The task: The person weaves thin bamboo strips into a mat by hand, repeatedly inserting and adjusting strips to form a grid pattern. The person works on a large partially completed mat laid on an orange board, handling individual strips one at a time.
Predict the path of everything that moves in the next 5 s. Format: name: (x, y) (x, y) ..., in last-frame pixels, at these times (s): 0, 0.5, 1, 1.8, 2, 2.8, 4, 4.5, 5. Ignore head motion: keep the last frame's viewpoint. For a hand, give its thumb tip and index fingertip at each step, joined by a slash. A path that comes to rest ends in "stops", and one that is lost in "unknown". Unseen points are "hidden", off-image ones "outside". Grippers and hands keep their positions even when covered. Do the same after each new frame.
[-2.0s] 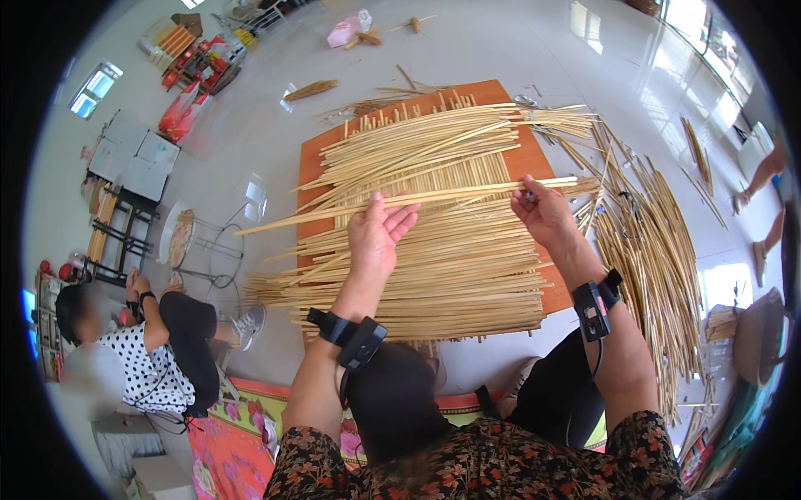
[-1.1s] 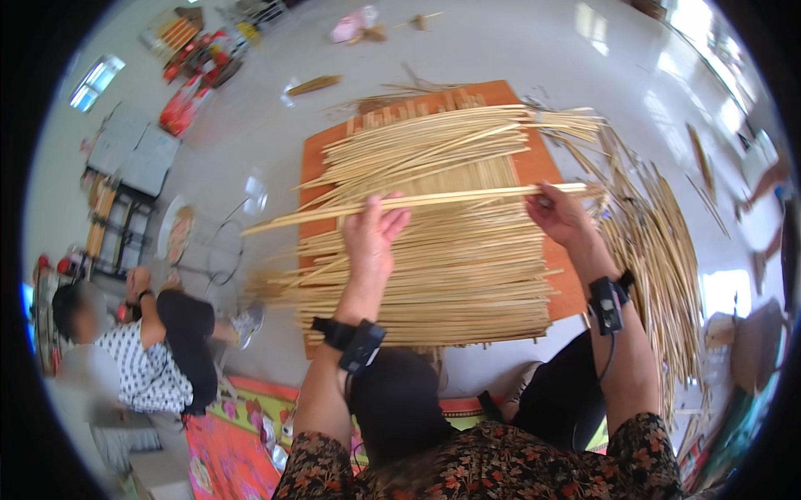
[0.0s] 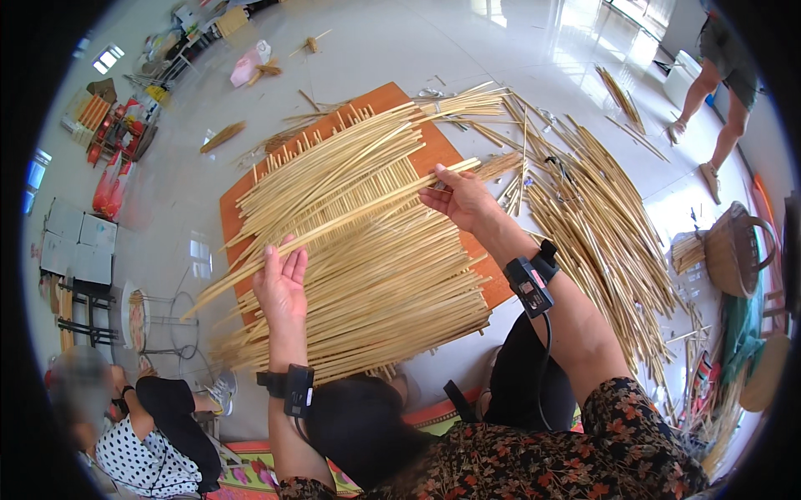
small bunch of long bamboo strips: (332, 226) (332, 198) (329, 199) (325, 205) (328, 213) (346, 230) (354, 223) (326, 221) (317, 233)
left hand: (266, 246)/(277, 240) (292, 239)/(296, 236) (325, 263)/(320, 244) (360, 268)/(353, 234) (356, 263)/(351, 233) (360, 236)/(364, 215) (375, 227)/(376, 211) (329, 234)/(335, 225) (292, 233)/(303, 230)
right hand: (437, 164)/(430, 175) (447, 159)/(441, 167) (456, 160)/(448, 170) (443, 161)/(435, 171) (438, 163)/(430, 174) (414, 189)/(406, 201) (423, 189)/(418, 200) (454, 180)/(448, 188) (460, 183)/(453, 189)

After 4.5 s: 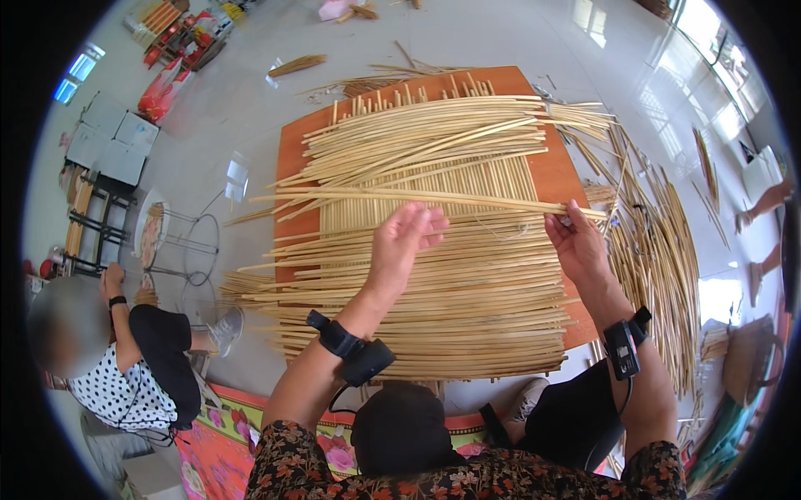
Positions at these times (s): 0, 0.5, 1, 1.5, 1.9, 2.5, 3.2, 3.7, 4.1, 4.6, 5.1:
small bunch of long bamboo strips: (423, 196) (406, 206) (409, 207) (409, 207) (411, 209) (413, 210) (410, 210) (413, 211) (415, 212) (423, 211) (428, 214)
left hand: (428, 216)/(434, 206) (380, 198)/(393, 199) (382, 200)/(395, 202) (384, 200)/(394, 210) (376, 201)/(389, 203) (378, 202)/(388, 200) (379, 205)/(388, 201) (377, 204)/(387, 203) (374, 203)/(385, 207) (371, 203)/(379, 210) (423, 234)/(422, 219)

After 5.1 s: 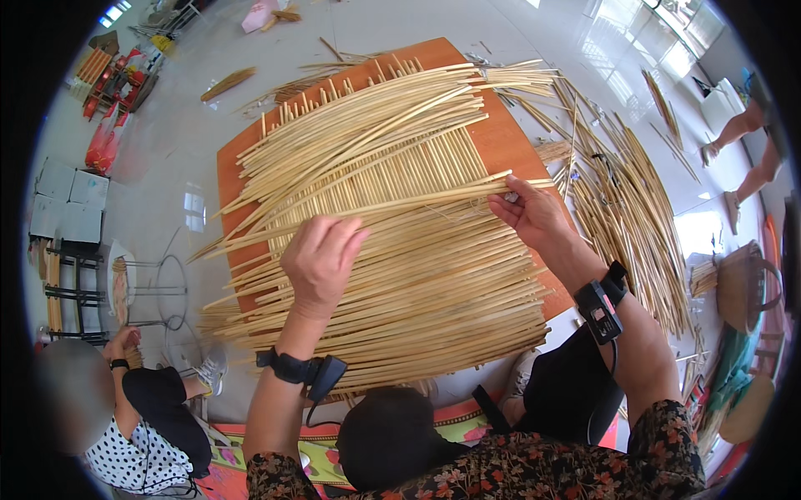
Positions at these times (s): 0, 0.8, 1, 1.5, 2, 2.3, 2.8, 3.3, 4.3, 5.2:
small bunch of long bamboo strips: (369, 211) (395, 213) (383, 199) (387, 199) (388, 199) (383, 196) (382, 197) (384, 198) (364, 224) (387, 225)
left hand: (366, 234)/(361, 219) (430, 213)/(442, 194) (418, 198)/(425, 181) (417, 194)/(424, 181) (422, 194)/(429, 182) (417, 193)/(420, 183) (418, 194)/(414, 192) (419, 193)/(415, 193) (406, 207)/(402, 191) (425, 206)/(419, 192)
right hand: (509, 176)/(503, 184) (479, 187)/(472, 195) (464, 215)/(460, 217) (463, 218)/(466, 213) (466, 202)/(466, 197) (466, 201)/(467, 197) (466, 199)/(468, 196) (464, 212)/(467, 216) (446, 248)/(445, 243) (465, 245)/(462, 241)

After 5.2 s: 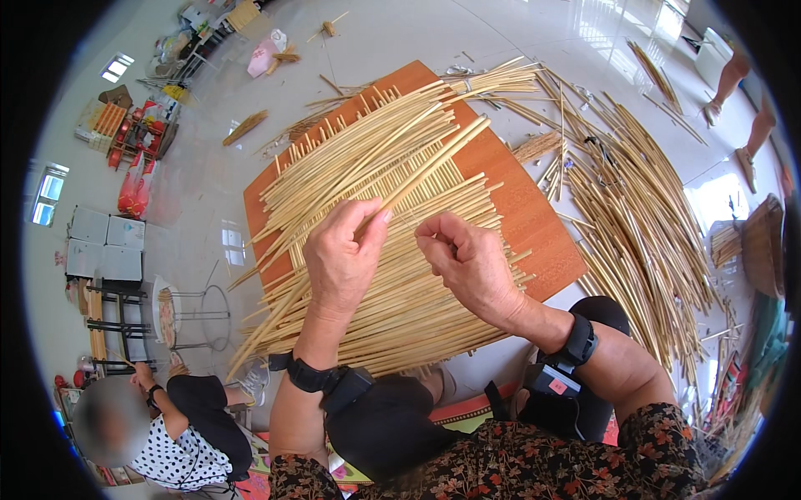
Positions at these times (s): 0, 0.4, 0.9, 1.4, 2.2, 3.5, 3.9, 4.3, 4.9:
small bunch of long bamboo strips: (357, 234) (356, 234) (359, 234) (367, 238) (376, 236) (382, 236) (393, 236) (399, 225) (401, 235)
thin white string: hidden hidden hidden (412, 220) (426, 229) (433, 226) (436, 223) (447, 216) (429, 216)
left hand: (384, 215)/(377, 205) (386, 216)/(380, 207) (388, 217)/(382, 208) (397, 217)/(390, 207) (405, 215)/(395, 213) (412, 207)/(403, 208) (425, 209)/(418, 210) (434, 211)/(432, 203) (453, 211)/(447, 216)
right hand: (422, 242)/(423, 239) (422, 240)/(423, 239) (423, 239)/(423, 240) (424, 230)/(420, 236) (437, 223)/(429, 231) (443, 216)/(436, 225) (438, 204)/(437, 216) (449, 177)/(451, 205) (457, 184)/(456, 190)

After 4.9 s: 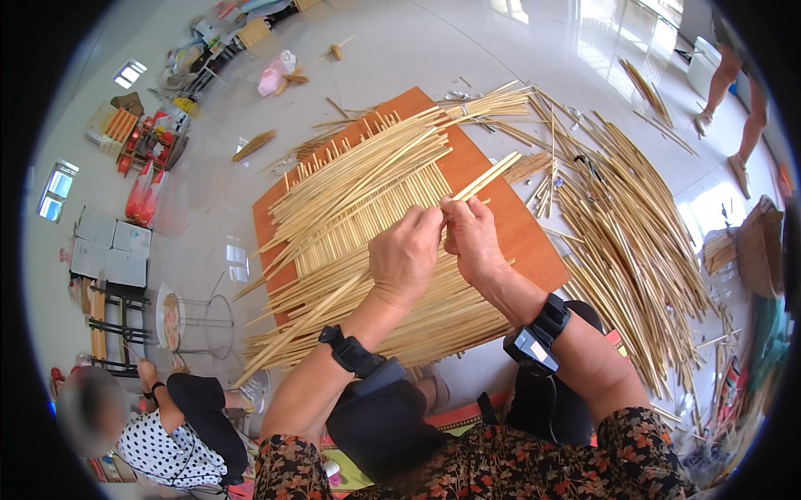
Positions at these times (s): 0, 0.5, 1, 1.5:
small bunch of long bamboo strips: (394, 242) (347, 231) (360, 228) (373, 225)
thin white string: (419, 226) (408, 226) (417, 225) (431, 208)
left hand: (439, 221)/(434, 225) (396, 207)/(389, 206) (405, 206)/(398, 206) (416, 207)/(408, 208)
right hand: (445, 199)/(445, 204) (413, 193)/(415, 180) (406, 197)/(412, 194) (405, 145)/(412, 148)

